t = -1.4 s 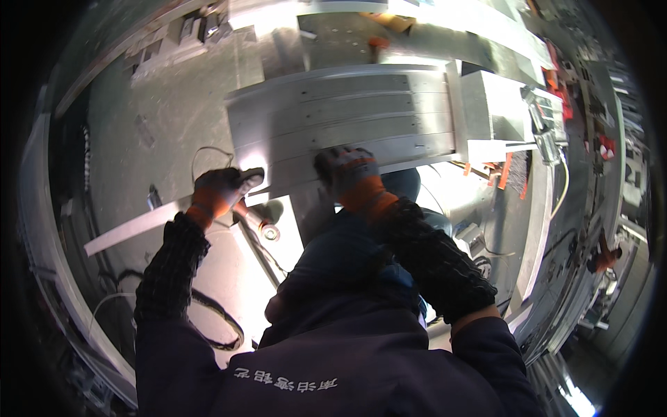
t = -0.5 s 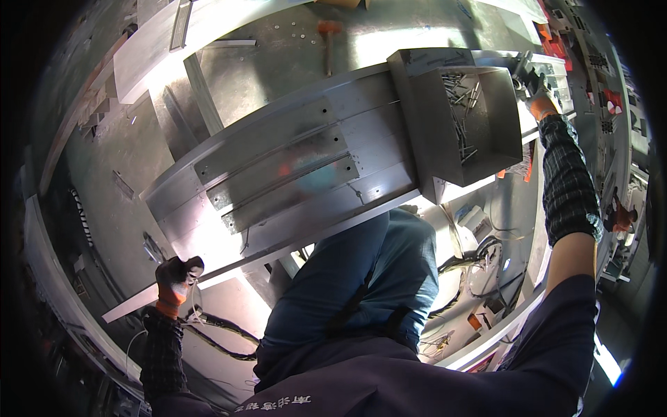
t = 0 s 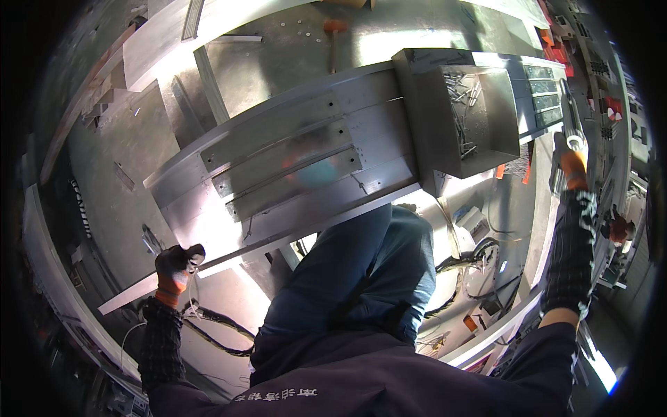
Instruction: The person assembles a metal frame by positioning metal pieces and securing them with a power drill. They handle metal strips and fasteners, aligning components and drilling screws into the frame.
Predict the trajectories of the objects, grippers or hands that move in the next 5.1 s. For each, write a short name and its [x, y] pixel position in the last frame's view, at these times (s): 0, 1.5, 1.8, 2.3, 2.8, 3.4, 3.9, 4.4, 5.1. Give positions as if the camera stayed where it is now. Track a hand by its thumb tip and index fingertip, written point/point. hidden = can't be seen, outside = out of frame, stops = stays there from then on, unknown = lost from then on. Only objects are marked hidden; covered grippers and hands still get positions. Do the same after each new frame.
pneumatic rivet gun: [571, 130] [437, 215] [423, 207] [431, 197] [422, 193] [419, 240] [336, 255] [295, 236] [293, 221]
long slotted metal strip: [188, 271] [187, 256] [187, 255] [191, 252] [189, 252] [187, 252] [184, 253] [187, 253] [190, 252]
left hand: [196, 253]/[189, 258] [211, 239]/[202, 242] [211, 240]/[202, 246] [212, 241]/[204, 241] [210, 241]/[200, 242] [211, 238]/[200, 242] [213, 237]/[205, 242] stops
right hand: [558, 134]/[564, 126] [411, 234]/[408, 213] [420, 233]/[384, 194] [427, 217]/[414, 186] [416, 217]/[404, 192] [409, 261]/[396, 230] [335, 279]/[327, 251] [305, 258]/[279, 232] [299, 248]/[295, 223]

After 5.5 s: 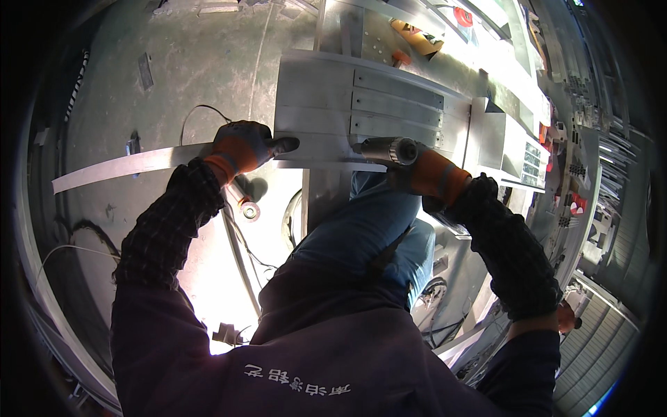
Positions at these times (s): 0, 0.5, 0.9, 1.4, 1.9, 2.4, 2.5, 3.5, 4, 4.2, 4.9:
pneumatic rivet gun: [393, 153] [420, 183] [449, 230] [531, 155] [509, 146] [519, 174] stops
long slotted metal strip: [240, 149] [241, 148] [233, 147] [210, 157] [215, 155] [205, 151] [202, 151] [151, 155] [222, 151] [229, 156] [222, 169]
short metal plate with holes: hidden hidden hidden hidden hidden hidden hidden [393, 143] [417, 156] [401, 164] [397, 175]
left hand: [295, 143]/[260, 150] [296, 141]/[260, 148] [283, 145]/[254, 149] [223, 170]/[227, 158] [219, 157]/[219, 148] [207, 153]/[210, 145] [206, 152]/[208, 145] [136, 177]/[135, 169] [209, 153]/[209, 148] [223, 156]/[224, 152] [204, 177]/[207, 164]
right hand: [390, 175]/[382, 162] [416, 203]/[407, 179] [449, 244]/[446, 211] [524, 157]/[532, 150] [503, 140]/[509, 136] [541, 150]/[550, 144] [542, 150]/[551, 144] [407, 142]/[406, 132] [433, 181]/[438, 144] [415, 179]/[412, 147] [346, 184]/[350, 160]

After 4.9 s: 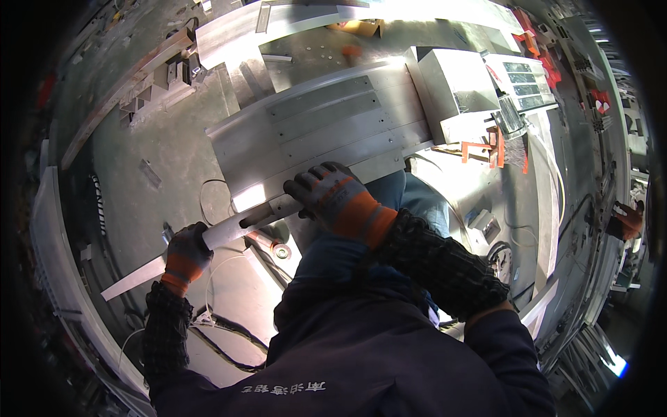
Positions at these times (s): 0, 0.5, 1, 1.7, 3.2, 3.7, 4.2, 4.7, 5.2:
long slotted metal strip: [216, 236] [145, 254] [130, 273] [141, 251] [214, 202] stops
short metal plate with holes: [344, 181] [215, 194] [191, 213] [212, 204] hidden hidden hidden hidden hidden
left hand: [205, 247]/[202, 237] [135, 261]/[133, 255] [120, 278]/[119, 277] [132, 249]/[132, 251] [221, 201]/[220, 187] [197, 216]/[193, 207] stops
right hand: [299, 212]/[290, 191] [478, 69]/[479, 59] [452, 81]/[459, 85] [479, 81]/[476, 74] [358, 202]/[355, 189] [354, 201]/[352, 185] [376, 177]/[372, 161] [395, 111]/[388, 106] [410, 130]/[410, 121]

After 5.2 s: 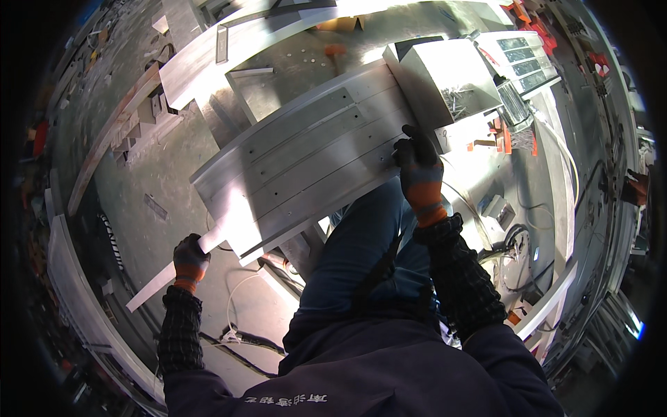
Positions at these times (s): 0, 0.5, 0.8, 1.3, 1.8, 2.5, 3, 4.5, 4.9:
left hand: [204, 249]/[200, 242] [200, 255]/[196, 247] [196, 257]/[191, 250] [201, 253]/[196, 246] [199, 253]/[195, 247] [200, 253]/[196, 247] [215, 252]/[205, 237] [235, 216]/[227, 226] [236, 217]/[228, 225]
right hand: [404, 142]/[403, 130] [383, 136]/[383, 131] [378, 133]/[385, 122] [389, 133]/[390, 127] [388, 132]/[388, 130] [373, 148]/[378, 134] [372, 144]/[377, 129] [378, 139]/[379, 124] [459, 73]/[461, 64]

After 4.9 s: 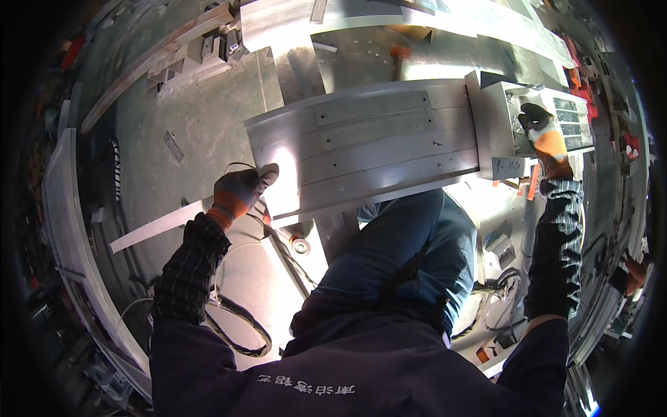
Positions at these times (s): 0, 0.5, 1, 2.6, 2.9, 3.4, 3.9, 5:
blind rivet: hidden hidden [419, 142] hidden hidden [338, 166] [337, 166] [333, 153]
left hand: [273, 179]/[258, 185] [272, 175]/[256, 187] [273, 181]/[257, 185] [267, 178]/[272, 174] [268, 177]/[272, 175] [263, 180]/[275, 169] [265, 178]/[272, 172] [263, 181]/[248, 189]
right hand: [519, 115]/[522, 108] [518, 121]/[516, 117] [440, 151]/[428, 130] [344, 176]/[347, 167] [346, 173]/[350, 161] [348, 168]/[357, 155] [344, 166]/[339, 156] [562, 142]/[571, 133]

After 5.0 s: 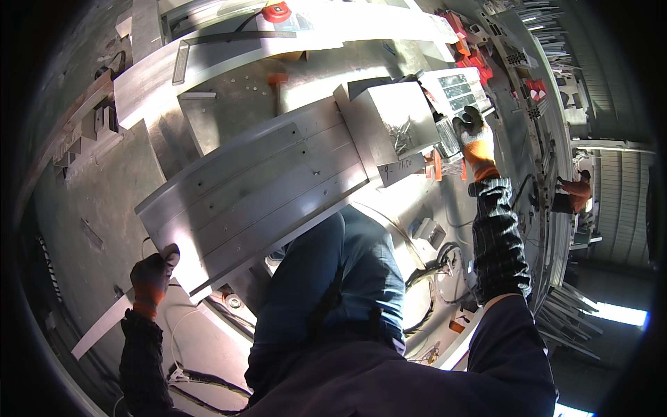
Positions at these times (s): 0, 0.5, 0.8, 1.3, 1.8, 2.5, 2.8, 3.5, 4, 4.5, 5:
pneumatic rivet gun: [445, 130] [419, 92] [457, 104] [414, 184] [373, 167] [358, 161] [347, 168] [348, 167] [352, 230] [311, 257] [273, 225]
left hand: [172, 257]/[163, 268] [166, 263]/[162, 267] [171, 261]/[166, 266] [175, 254]/[162, 268] [170, 256]/[174, 249] [176, 257]/[168, 264] [173, 261]/[170, 260] [172, 257]/[167, 264] [178, 248]/[172, 267] [181, 247]/[173, 267] [183, 247]/[174, 261]
right hand: [456, 120]/[464, 108] [413, 109]/[420, 93] [448, 128]/[453, 117] [397, 212]/[386, 178] [366, 202]/[361, 184] [362, 199]/[354, 180] [353, 197]/[346, 180] [347, 193]/[327, 169] [356, 243]/[322, 226] [319, 279]/[307, 258] [280, 247]/[272, 232]

